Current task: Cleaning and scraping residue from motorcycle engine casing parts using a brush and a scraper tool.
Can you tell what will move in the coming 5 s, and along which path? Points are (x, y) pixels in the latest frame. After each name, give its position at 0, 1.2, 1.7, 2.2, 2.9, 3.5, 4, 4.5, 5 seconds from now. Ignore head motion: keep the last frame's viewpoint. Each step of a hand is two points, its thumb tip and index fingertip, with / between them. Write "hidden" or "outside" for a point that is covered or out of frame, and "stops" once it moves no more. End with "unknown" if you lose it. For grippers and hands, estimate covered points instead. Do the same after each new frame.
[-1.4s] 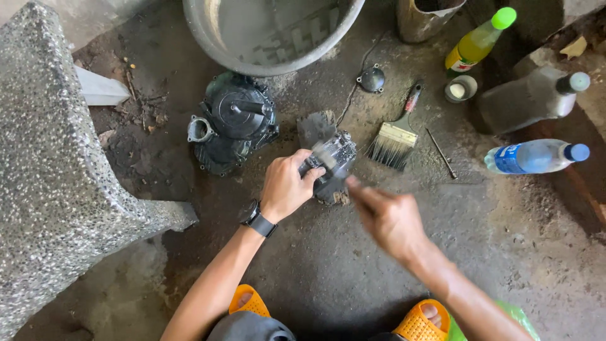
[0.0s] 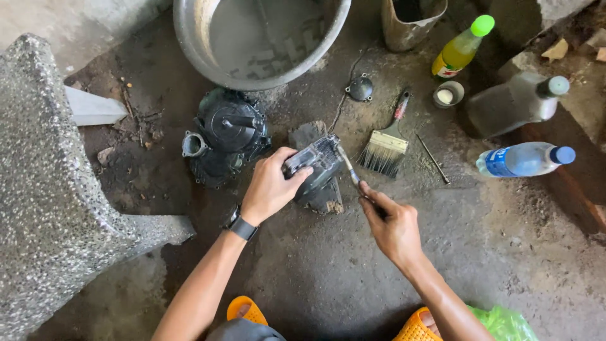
black rounded engine side cover: (314, 165) (315, 173) (313, 168) (318, 163) (317, 167) (312, 162) (314, 170) (319, 169) (323, 174)
toothbrush: (355, 176) (460, 122) (454, 113) (340, 176) (332, 170) (341, 178) (345, 179) (335, 179) (350, 183)
right hand: (364, 202)/(365, 185) (460, 135)/(466, 131) (454, 117)/(459, 111) (360, 204)/(355, 180) (344, 197)/(338, 176) (354, 203)/(350, 185) (366, 210)/(355, 190) (339, 210)/(339, 189) (357, 195)/(355, 184)

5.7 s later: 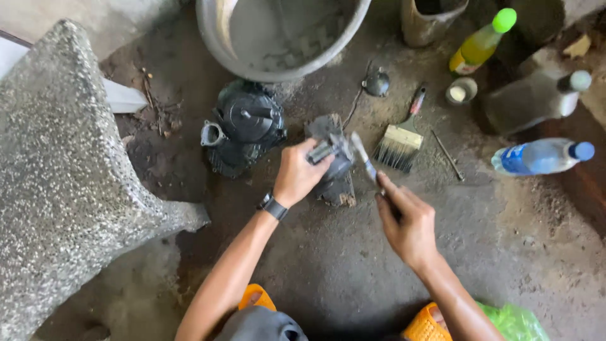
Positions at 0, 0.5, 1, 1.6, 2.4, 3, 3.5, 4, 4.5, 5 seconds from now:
black rounded engine side cover: (331, 159) (332, 169) (333, 165) (332, 162) (322, 182) (322, 182) (324, 189) (326, 194) (328, 189) (330, 183)
toothbrush: (370, 169) (345, 181) (351, 172) (339, 187) (363, 173) (351, 168) (359, 176) (359, 183) (359, 185) (356, 187)
left hand: (331, 159)/(325, 150) (333, 166)/(331, 152) (337, 166)/(330, 148) (333, 164)/(325, 144) (317, 168)/(317, 161) (323, 173)/(321, 163) (323, 184)/(323, 166) (318, 187)/(317, 171) (319, 189)/(320, 172) (329, 189)/(329, 169)
right hand: (378, 200)/(379, 175) (356, 201)/(351, 180) (356, 198)/(359, 177) (339, 211)/(344, 190) (375, 192)/(368, 170) (370, 181)/(362, 165) (374, 185)/(367, 173) (370, 195)/(364, 179) (373, 199)/(369, 182) (368, 202)/(366, 186)

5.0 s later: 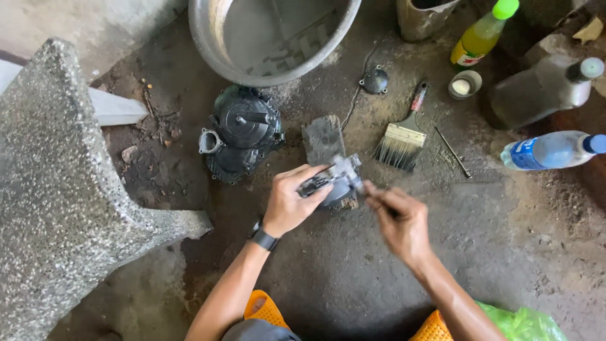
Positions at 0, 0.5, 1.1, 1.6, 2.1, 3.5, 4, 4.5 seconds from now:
black rounded engine side cover: (330, 182) (328, 173) (329, 170) (330, 171) (330, 169) (328, 167) (330, 173) (333, 174)
toothbrush: (359, 185) (348, 177) (344, 170) (341, 173) (349, 168) (348, 192) (351, 192) (360, 174)
left hand: (330, 188)/(330, 168) (330, 176)/(329, 159) (331, 167)/(324, 155) (330, 167)/(326, 156) (331, 167)/(326, 154) (327, 179)/(326, 153) (325, 182)/(323, 156) (323, 184)/(322, 158)
right hand: (372, 200)/(370, 184) (363, 195)/(359, 180) (354, 192)/(353, 177) (354, 189)/(351, 176) (365, 183)/(359, 168) (368, 209)/(360, 195) (366, 211)/(359, 198) (371, 192)/(366, 178)

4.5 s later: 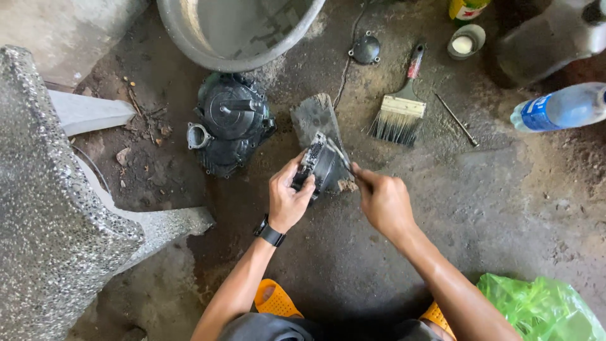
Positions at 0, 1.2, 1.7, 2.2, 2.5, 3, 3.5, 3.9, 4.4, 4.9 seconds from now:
black rounded engine side cover: (319, 166) (309, 162) (301, 168) (308, 169) (303, 162) (315, 153) (326, 152) (316, 153) (314, 158) (312, 161)
toothbrush: (347, 163) (320, 119) (419, 81) (479, 69) (471, 65) (327, 147) (333, 142) (353, 137) (364, 125) (363, 125)
left hand: (310, 177)/(305, 150) (303, 189)/(285, 151) (308, 195)/(280, 162) (314, 199)/(284, 161) (315, 190)/(282, 159) (328, 181)/(295, 150) (337, 179)/(302, 147) (328, 175)/(298, 145) (311, 183)/(295, 141) (311, 186)/(300, 141)
right hand: (358, 182)/(353, 167) (328, 148)/(322, 129) (419, 101)/(423, 100) (490, 74)/(492, 77) (482, 77)/(480, 66) (348, 166)/(336, 151) (352, 155)/(335, 141) (370, 156)/(360, 140) (381, 127)/(376, 118) (388, 119)/(378, 113)

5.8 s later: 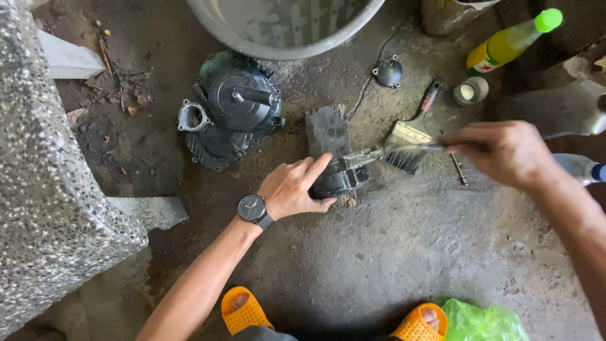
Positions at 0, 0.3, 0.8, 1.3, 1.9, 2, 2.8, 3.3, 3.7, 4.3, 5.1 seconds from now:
black rounded engine side cover: (339, 177) (342, 180) (340, 185) (342, 184) (341, 189) (340, 188) (337, 180) (348, 165) stops
toothbrush: (417, 147) (406, 153) (402, 161) (406, 158) (405, 164) (411, 163) (375, 173) (374, 166) (366, 177) (373, 176) (399, 172)
left hand: (329, 200)/(328, 151) (329, 204)/(329, 157) (330, 207)/(332, 161) (330, 211)/(331, 166) (329, 211)/(330, 167) (329, 210)/(327, 166) (328, 206)/(320, 162) (345, 193)/(329, 146) (347, 189)/(325, 145) stops
right hand: (450, 153)/(441, 141) (432, 154)/(423, 143) (429, 162)/(423, 153) (423, 161)/(417, 151) (428, 165)/(420, 156) (432, 170)/(425, 159) (384, 188)/(381, 178) (389, 190)/(385, 173) (382, 200)/(376, 185) (401, 209)/(386, 178) (411, 198)/(408, 174)

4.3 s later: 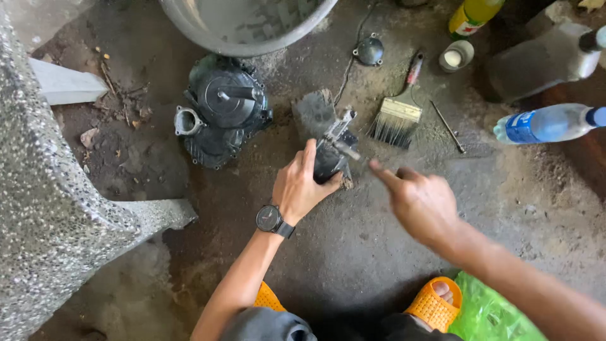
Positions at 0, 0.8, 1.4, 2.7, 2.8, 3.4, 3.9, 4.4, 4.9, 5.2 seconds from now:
black rounded engine side cover: (333, 152) (334, 152) (335, 148) (321, 153) (317, 145) (321, 150) (321, 149) (312, 147) stops
toothbrush: (360, 158) (382, 150) (338, 173) (377, 158) (356, 160) (345, 155) (354, 160) (368, 170) (320, 125) (324, 116)
left hand: (338, 175)/(310, 134) (340, 173)/(312, 136) (342, 177)/(311, 138) (331, 170)/(299, 137) (328, 169)/(296, 138) (327, 172)/(295, 143) (325, 169)/(292, 143) (321, 160)/(299, 139) (318, 173)/(303, 148) (313, 162)/(312, 124)
right hand: (392, 187)/(373, 159) (396, 174)/(390, 151) (363, 197)/(345, 176) (384, 178)/(383, 160) (369, 188)/(365, 169) (358, 175)/(356, 160) (361, 186)/(359, 171) (372, 187)/(371, 179) (327, 155)/(322, 131) (325, 138)/(326, 132)

